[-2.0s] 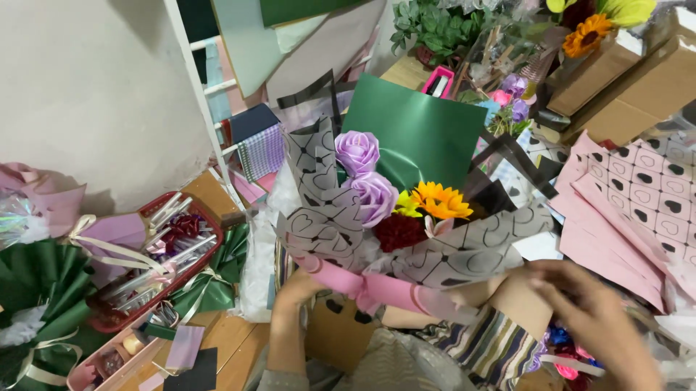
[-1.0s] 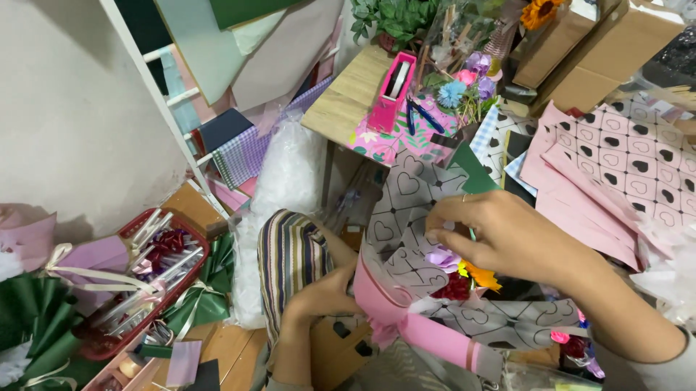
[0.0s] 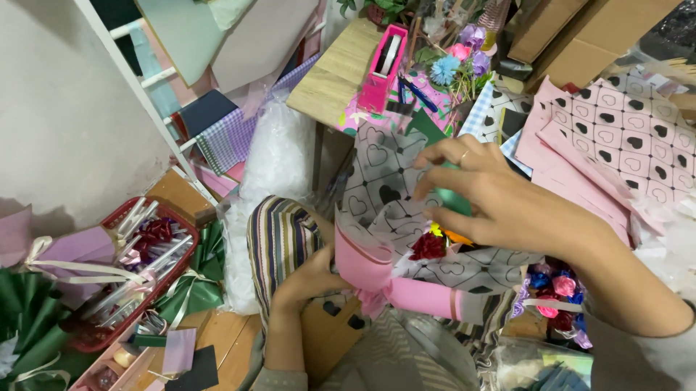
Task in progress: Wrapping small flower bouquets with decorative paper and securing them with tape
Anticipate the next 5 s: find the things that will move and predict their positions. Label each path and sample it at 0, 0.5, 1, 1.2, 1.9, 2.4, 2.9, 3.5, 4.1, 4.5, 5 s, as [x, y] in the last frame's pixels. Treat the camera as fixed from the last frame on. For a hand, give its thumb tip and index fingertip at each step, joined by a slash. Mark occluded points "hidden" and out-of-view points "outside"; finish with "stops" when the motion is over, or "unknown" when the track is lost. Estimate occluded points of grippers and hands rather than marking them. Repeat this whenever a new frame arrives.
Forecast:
flower bouquet wrapped in pink, green and heart-print paper: [411, 244] [374, 204] [372, 205] [311, 192] [292, 213] [299, 213] stops
blue gingham paper sheet with white back: [476, 115] [476, 115] [476, 115] [476, 115] [476, 115] [476, 115] [476, 115] [486, 173] [542, 147] [548, 149] [545, 153]
stack of pink, black and heart-print wrapping sheets: [609, 147] [609, 147] [609, 147] [609, 147] [609, 147] [627, 141] [657, 142] [680, 139] stops
left hand: [357, 286]/[357, 249] [362, 251]/[332, 204] [353, 254]/[337, 222] [293, 235]/[284, 214] [285, 253]/[277, 244] [265, 256]/[241, 254] [439, 246]/[439, 216] [458, 192]/[453, 189] [483, 210]/[467, 180] [475, 186]/[466, 158] [486, 168]/[473, 159]
right hand: [430, 215]/[428, 210] [380, 216]/[360, 191] [386, 199]/[372, 183] [451, 186]/[432, 166] [512, 183]/[514, 164] [596, 127]/[598, 128] [646, 124]/[657, 134] [489, 233]/[496, 200] [554, 173]/[549, 170] [565, 175]/[561, 172] [572, 180]/[564, 177]

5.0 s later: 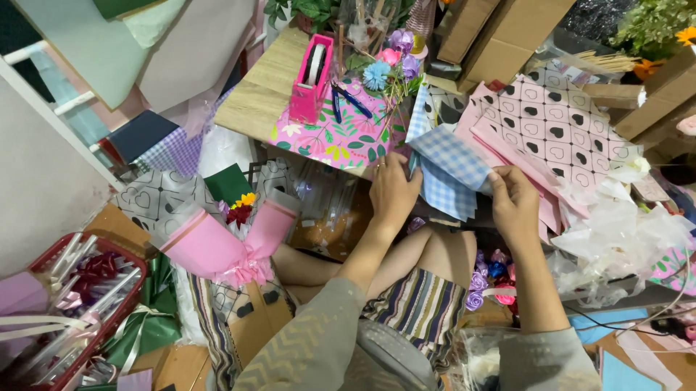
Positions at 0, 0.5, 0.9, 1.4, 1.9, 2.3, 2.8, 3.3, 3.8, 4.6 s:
blue gingham paper sheet with white back: [448, 155] [462, 160] [488, 150] [514, 149] [528, 121] [524, 123] [562, 93] [403, 125] [382, 163] [393, 179]
stack of pink, black and heart-print wrapping sheets: [538, 139] [538, 139] [538, 139] [538, 139] [538, 139] [538, 139] [538, 139] [538, 139] [538, 139] [528, 114]
left hand: [419, 170]/[406, 162] [414, 158]/[413, 157] [393, 162]/[393, 161] [386, 161]/[386, 167] [414, 156]/[397, 133] [441, 169]/[436, 139] [395, 181]/[402, 169] [353, 210]/[360, 202] [353, 198]/[350, 218] [336, 206]/[341, 217]
right hand: [495, 175]/[488, 172] [516, 174]/[509, 172] [554, 171]/[547, 174] [599, 157]/[595, 162] [607, 148]/[600, 151] [604, 148]/[598, 149] [653, 130]/[650, 131] [420, 190]/[414, 184] [406, 190]/[412, 172] [476, 114]/[464, 121]

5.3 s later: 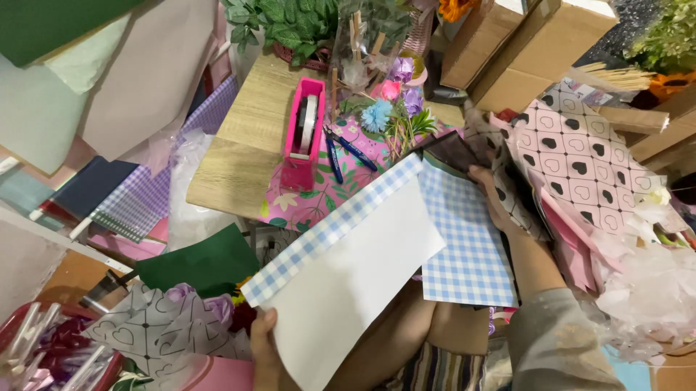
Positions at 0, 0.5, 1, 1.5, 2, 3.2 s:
blue gingham paper sheet with white back: [343, 272] [328, 288] [314, 303] [322, 300] [362, 337] outside
stack of pink, black and heart-print wrapping sheets: [571, 185] [548, 190] [556, 184] [527, 205] stops
right hand: [469, 167]/[474, 148] [453, 190]/[453, 167] [457, 206]/[457, 180] [396, 281]/[387, 246] [394, 388]/[385, 295] outside

